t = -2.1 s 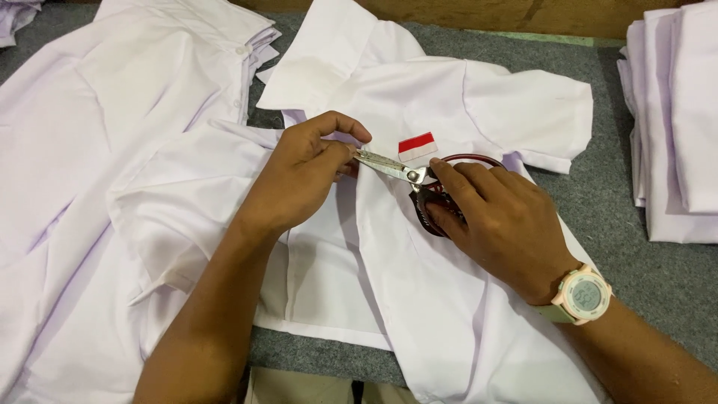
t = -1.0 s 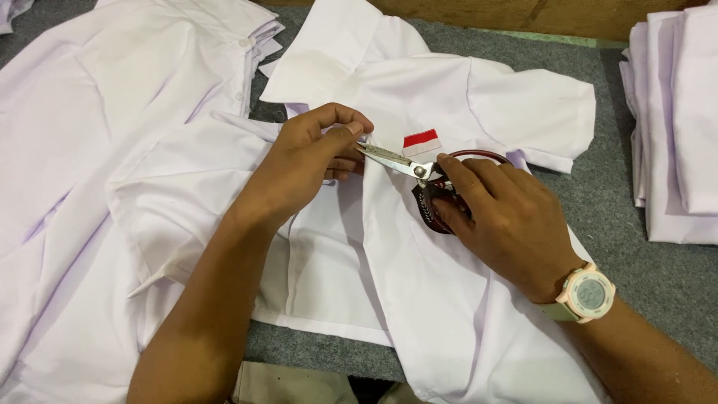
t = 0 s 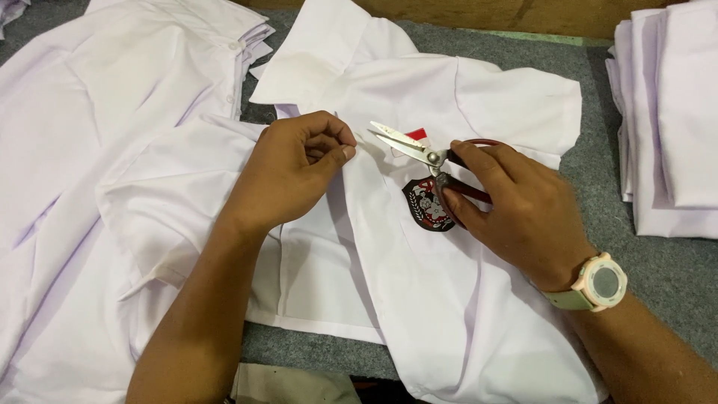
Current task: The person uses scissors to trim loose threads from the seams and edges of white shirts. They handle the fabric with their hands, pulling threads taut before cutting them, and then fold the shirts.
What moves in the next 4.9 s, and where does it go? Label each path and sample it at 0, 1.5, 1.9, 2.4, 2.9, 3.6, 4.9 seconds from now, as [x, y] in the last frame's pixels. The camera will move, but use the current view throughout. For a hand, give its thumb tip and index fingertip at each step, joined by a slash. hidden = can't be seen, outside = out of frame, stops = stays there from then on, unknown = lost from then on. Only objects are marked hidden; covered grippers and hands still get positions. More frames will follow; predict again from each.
scissors with dark red handles: [434, 158] [415, 175] stops
left hand: [349, 149]/[353, 154] [327, 152]/[331, 161] [328, 146]/[330, 158] [330, 145]/[336, 151] [338, 157]/[347, 144] [330, 148]/[337, 156] [332, 142]/[340, 145]
right hand: [449, 184]/[457, 147] [431, 195]/[437, 165] stops

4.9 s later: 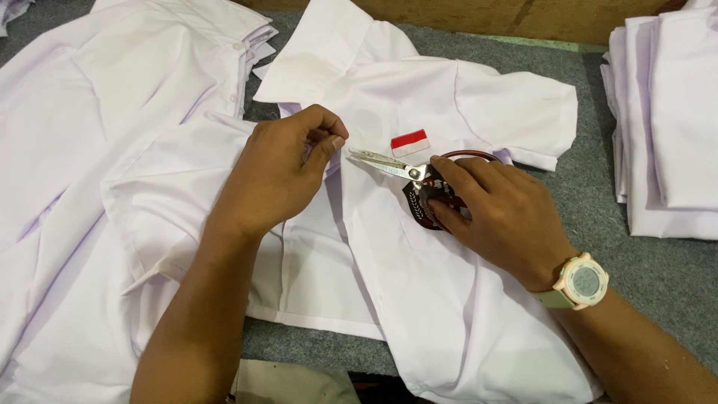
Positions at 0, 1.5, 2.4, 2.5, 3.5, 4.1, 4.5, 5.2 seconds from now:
left hand: [335, 140]/[343, 143] [339, 148]/[349, 159] [338, 142]/[346, 145] [338, 143]/[347, 144] [324, 143]/[335, 154] [325, 155]/[329, 160] [315, 153]/[322, 161] [320, 151]/[331, 159]
right hand: [434, 196]/[437, 162] [434, 200]/[436, 163] [432, 200]/[435, 164] [432, 199]/[434, 164] [428, 201]/[429, 164] [427, 203]/[426, 168] [424, 202]/[426, 165] [421, 200]/[420, 164]

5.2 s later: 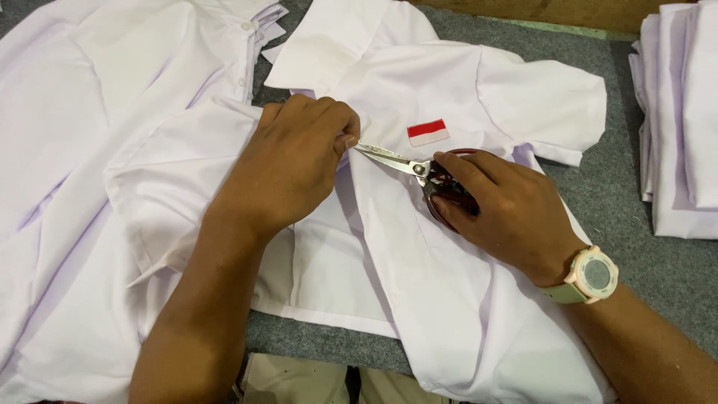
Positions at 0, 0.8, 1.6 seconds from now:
scissors with dark red handles: [420, 169] [412, 169] [404, 170]
left hand: [335, 140]/[346, 148] [329, 149]/[347, 158] [326, 157]/[346, 163]
right hand: [439, 193]/[440, 156] [429, 193]/[432, 158] [422, 193]/[424, 160]

